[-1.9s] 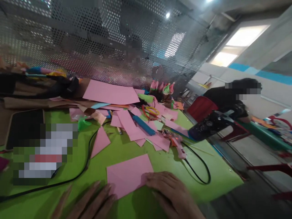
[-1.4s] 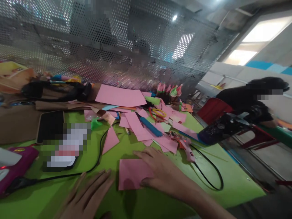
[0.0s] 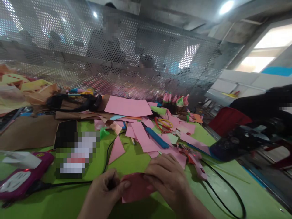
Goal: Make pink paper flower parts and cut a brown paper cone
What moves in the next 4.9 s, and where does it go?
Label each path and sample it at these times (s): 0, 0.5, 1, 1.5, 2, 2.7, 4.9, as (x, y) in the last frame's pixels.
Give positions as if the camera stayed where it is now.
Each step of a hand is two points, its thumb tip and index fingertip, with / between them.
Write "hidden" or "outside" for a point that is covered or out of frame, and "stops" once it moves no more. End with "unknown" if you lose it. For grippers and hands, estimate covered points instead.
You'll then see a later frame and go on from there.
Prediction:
pink paper square: (137, 187) (139, 185) (148, 200) (142, 180) (142, 180) (142, 182) (142, 179)
left hand: (129, 179)/(115, 190) (119, 186)/(116, 165) (121, 209)/(143, 204) (125, 181)/(126, 181) (126, 176)/(127, 164) (124, 178)/(126, 169) (126, 198)/(145, 185)
right hand: (146, 172)/(145, 175) (165, 185)/(159, 189) (175, 198)/(160, 196) (159, 181)/(161, 186) (161, 183)/(153, 179) (163, 184)/(154, 179) (166, 187)/(151, 177)

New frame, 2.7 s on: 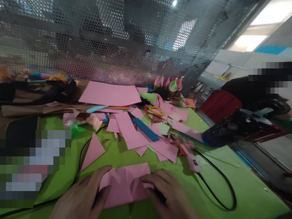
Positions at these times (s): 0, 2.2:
left hand: (102, 184)/(107, 171) (105, 207)/(128, 190)
right hand: (150, 185)/(140, 181) (154, 190)/(136, 180)

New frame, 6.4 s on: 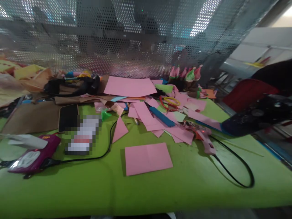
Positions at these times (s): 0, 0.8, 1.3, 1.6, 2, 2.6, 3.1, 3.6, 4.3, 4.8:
pink paper square: (148, 159) (146, 153) (144, 151) (145, 149) (148, 152) (139, 162) (143, 160) (144, 159) (147, 155) (146, 156)

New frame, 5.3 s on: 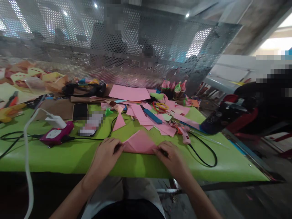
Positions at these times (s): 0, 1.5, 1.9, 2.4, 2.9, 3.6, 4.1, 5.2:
pink paper square: (140, 144) (143, 143) (145, 135) (143, 135) (143, 130) (145, 130) (146, 127) (145, 126)
left hand: (123, 146)/(122, 149) (135, 156)/(140, 142) (134, 133)/(136, 138) (136, 132)/(136, 137) (132, 130)/(133, 133) (134, 129)/(137, 130) (135, 134)/(139, 126) (136, 135)/(136, 126)
right hand: (154, 148)/(157, 154) (151, 150)/(149, 138) (167, 129)/(159, 118) (146, 127)/(147, 125) (138, 133)/(136, 131) (136, 136)/(133, 135) (137, 135)/(137, 139) (137, 135)/(138, 138)

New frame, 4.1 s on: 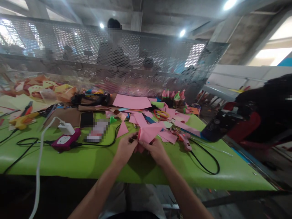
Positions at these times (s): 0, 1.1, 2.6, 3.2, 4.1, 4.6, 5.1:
right hand: (139, 141)/(140, 145) (139, 141)/(140, 144) (141, 140)/(141, 146) (144, 138)/(141, 139) (143, 138)/(143, 140) (143, 137)/(145, 142) (151, 133)/(149, 133)

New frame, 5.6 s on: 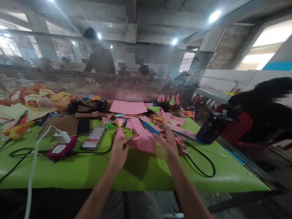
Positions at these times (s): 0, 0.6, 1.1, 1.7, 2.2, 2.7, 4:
left hand: (126, 144)/(133, 137) (129, 144)/(133, 136) (132, 143)/(133, 139) (133, 142)/(130, 141) (134, 143)/(130, 141) (130, 143)/(131, 139) (129, 142)/(129, 143)
right hand: (153, 134)/(156, 125) (142, 140)/(142, 138) (143, 138)/(145, 138) stops

